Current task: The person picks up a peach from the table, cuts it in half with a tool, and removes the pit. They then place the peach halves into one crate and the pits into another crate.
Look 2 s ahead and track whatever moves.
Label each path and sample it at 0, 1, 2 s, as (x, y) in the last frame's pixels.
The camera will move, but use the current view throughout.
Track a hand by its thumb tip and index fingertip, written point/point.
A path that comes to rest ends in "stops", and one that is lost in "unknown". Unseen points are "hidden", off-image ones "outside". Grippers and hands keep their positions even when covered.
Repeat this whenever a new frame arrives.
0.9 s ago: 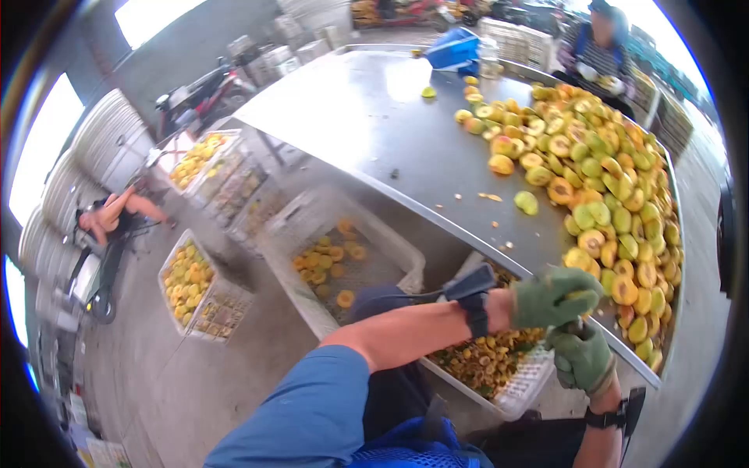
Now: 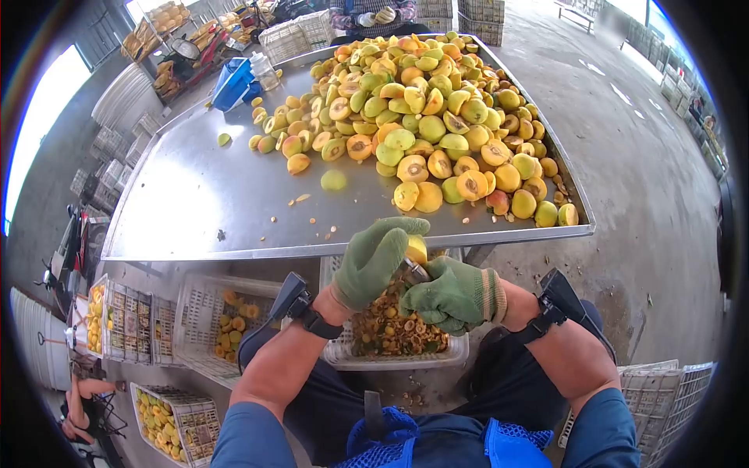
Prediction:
metal pitting tool: (418, 271) (409, 282) (403, 287)
left hand: (399, 236)/(416, 226) (366, 237)/(400, 217) (320, 190)/(302, 172)
right hand: (409, 306)/(403, 312) (409, 305)/(399, 323) (407, 302)/(419, 292)

